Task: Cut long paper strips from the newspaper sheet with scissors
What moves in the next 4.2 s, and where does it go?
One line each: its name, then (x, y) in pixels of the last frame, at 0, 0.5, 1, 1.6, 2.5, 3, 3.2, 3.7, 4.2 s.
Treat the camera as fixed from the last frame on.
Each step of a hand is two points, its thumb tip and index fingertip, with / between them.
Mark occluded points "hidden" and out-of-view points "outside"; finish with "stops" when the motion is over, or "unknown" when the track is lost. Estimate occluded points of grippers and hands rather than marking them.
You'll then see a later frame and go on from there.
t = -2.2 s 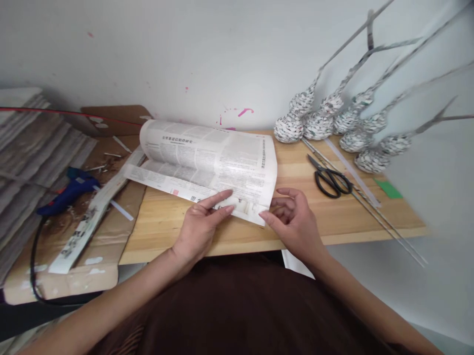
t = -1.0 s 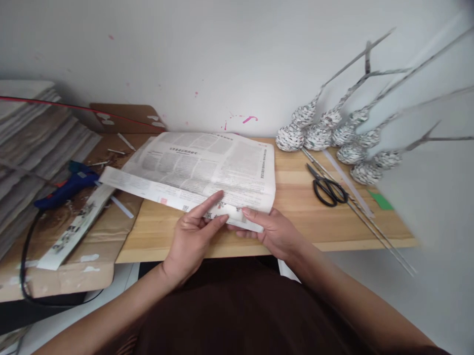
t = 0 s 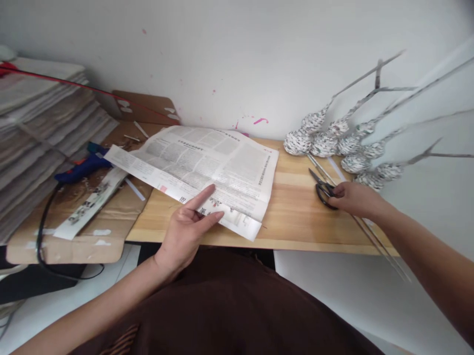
black scissors: (324, 189) (294, 248) (285, 240) (281, 234) (280, 235) (279, 232) (276, 231) (266, 224) (262, 226)
right hand: (329, 198)/(336, 196) (288, 270)/(297, 261) (269, 261)/(287, 262) (265, 256)/(285, 254) (267, 258)/(288, 251) (269, 257)/(284, 256) (266, 257)/(284, 253) (256, 251)/(275, 246) (251, 251)/(266, 249)

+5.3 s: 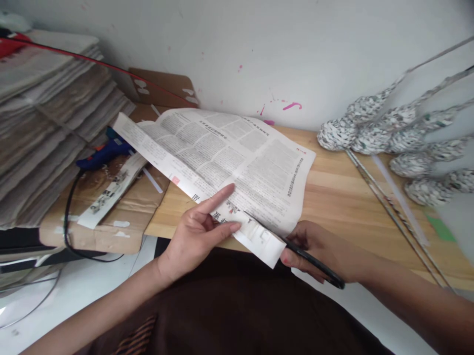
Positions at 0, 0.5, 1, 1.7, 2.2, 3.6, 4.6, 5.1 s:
newspaper sheet: (227, 163) (228, 163) (228, 162) (224, 166) (221, 161) (233, 172) stops
black scissors: (298, 249) (297, 253) (309, 261) (300, 254) (288, 250) (281, 257) (281, 257) (286, 257)
left hand: (239, 226)/(232, 188) (241, 227)/(233, 188) (234, 211)/(227, 185) (233, 217)/(228, 190) (235, 222)/(231, 192) (237, 231)/(232, 196) (238, 230)/(233, 195) unknown
right hand: (275, 266)/(295, 266) (276, 271)/(294, 267) (294, 271)/(311, 280) (278, 257)/(297, 279) (263, 258)/(287, 273) (253, 264)/(265, 275) (252, 268)/(271, 275) (260, 268)/(279, 273)

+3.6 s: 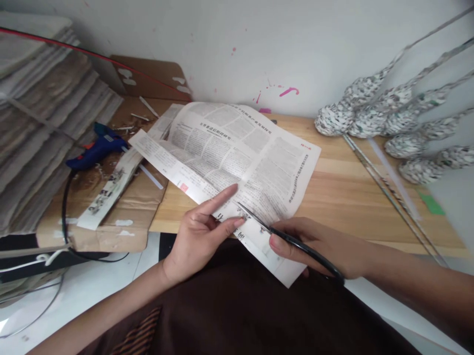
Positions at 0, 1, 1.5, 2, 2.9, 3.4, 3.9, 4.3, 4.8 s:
black scissors: (290, 241) (290, 241) (294, 241) (289, 236) (290, 237) (276, 233) (275, 232) (276, 232) (282, 230)
right hand: (265, 249)/(275, 259) (264, 253)/(280, 259) (270, 253)/(288, 256) (261, 237)/(274, 250) (263, 241)/(281, 254) (248, 237)/(267, 252) (251, 241)/(272, 251) (254, 247)/(277, 247) (257, 237)/(279, 247)

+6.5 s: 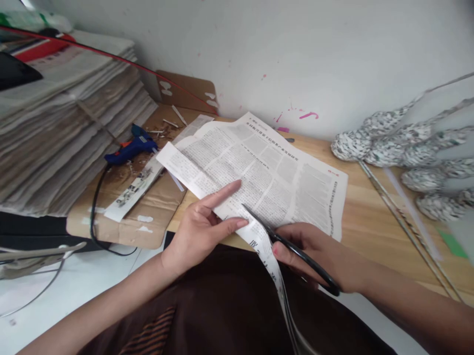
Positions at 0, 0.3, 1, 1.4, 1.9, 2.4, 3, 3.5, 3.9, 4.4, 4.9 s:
newspaper sheet: (261, 175) (261, 175) (262, 176) (264, 176) (270, 178) (270, 179) (269, 179) (268, 178) (271, 181) (273, 182) (276, 183)
black scissors: (290, 247) (288, 248) (284, 243) (283, 242) (289, 239) (287, 238) (288, 238) (287, 239) (282, 234) (284, 236) (291, 236)
left hand: (247, 220)/(239, 183) (248, 221)/(240, 184) (252, 224)/(243, 185) (253, 226)/(244, 185) (236, 203)/(228, 169) (241, 209)/(232, 173) (240, 211)/(233, 174) (238, 210)/(231, 175) (244, 215)/(236, 175) (244, 214)/(236, 175) (231, 195)/(225, 164)
right hand: (265, 256)/(283, 262) (264, 259)/(287, 263) (259, 251)/(278, 258) (259, 256)/(283, 258) (263, 249)/(285, 254) (260, 250)/(280, 254) (263, 252)/(287, 251) (266, 250)/(287, 248) (256, 246)/(278, 249) (260, 246)/(277, 250) (268, 249)/(293, 246)

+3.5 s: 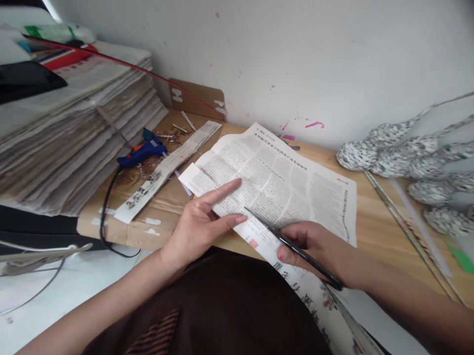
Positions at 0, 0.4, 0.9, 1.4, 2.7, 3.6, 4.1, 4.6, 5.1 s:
newspaper sheet: (277, 186) (280, 189) (281, 190) (281, 192) (283, 188) (287, 193) (284, 192) stops
black scissors: (294, 248) (289, 243) (291, 245) (298, 245) (285, 232) (283, 236) (278, 235) (270, 229) (265, 228)
left hand: (247, 217)/(240, 182) (252, 222)/(245, 182) (253, 222)/(245, 182) (241, 202)/(235, 171) (245, 209)/(237, 172) (232, 210)/(227, 176) (227, 210)/(223, 176) (228, 212)/(222, 171) (225, 214)/(220, 172)
right hand: (273, 259)/(294, 257) (264, 254)/(285, 258) (268, 254)/(284, 259) (275, 257)/(300, 255) (259, 241)/(279, 247) (259, 248)/(286, 246) (254, 248)/(278, 246) (245, 242)/(275, 240) (241, 240)/(273, 238)

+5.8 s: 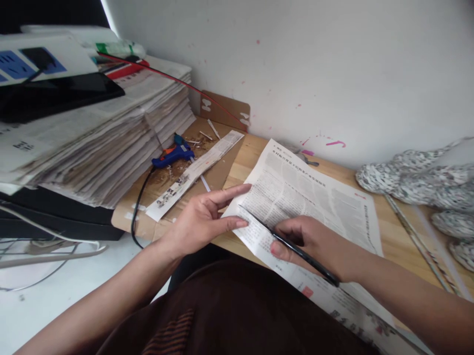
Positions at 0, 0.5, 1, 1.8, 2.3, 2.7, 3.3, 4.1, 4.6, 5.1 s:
newspaper sheet: (304, 205) (303, 206) (301, 205) (304, 205) (373, 226) stops
black scissors: (290, 245) (286, 246) (286, 246) (271, 239) (315, 251) (333, 240) (339, 252) (320, 236) (312, 247) (309, 260)
long newspaper strip: hidden hidden hidden (307, 288) (294, 281) (273, 273) (264, 265) (292, 223) (288, 220) (273, 207)
left hand: (250, 225)/(251, 187) (251, 228)/(253, 188) (245, 228)/(249, 189) (246, 231)/(249, 191) (226, 228)/(225, 195) (216, 221)/(214, 196) (215, 208)/(212, 179) (312, 227)/(303, 186) (309, 203)/(294, 195) (280, 136)/(264, 138)
right hand: (264, 255)/(296, 251) (266, 260)/(295, 252) (261, 257)/(291, 251) (252, 249)/(279, 245) (299, 250)/(321, 261) (321, 241)/(340, 256) (319, 261)/(327, 256) (305, 256)/(299, 243) (294, 267)/(296, 245) (294, 286)/(286, 262)

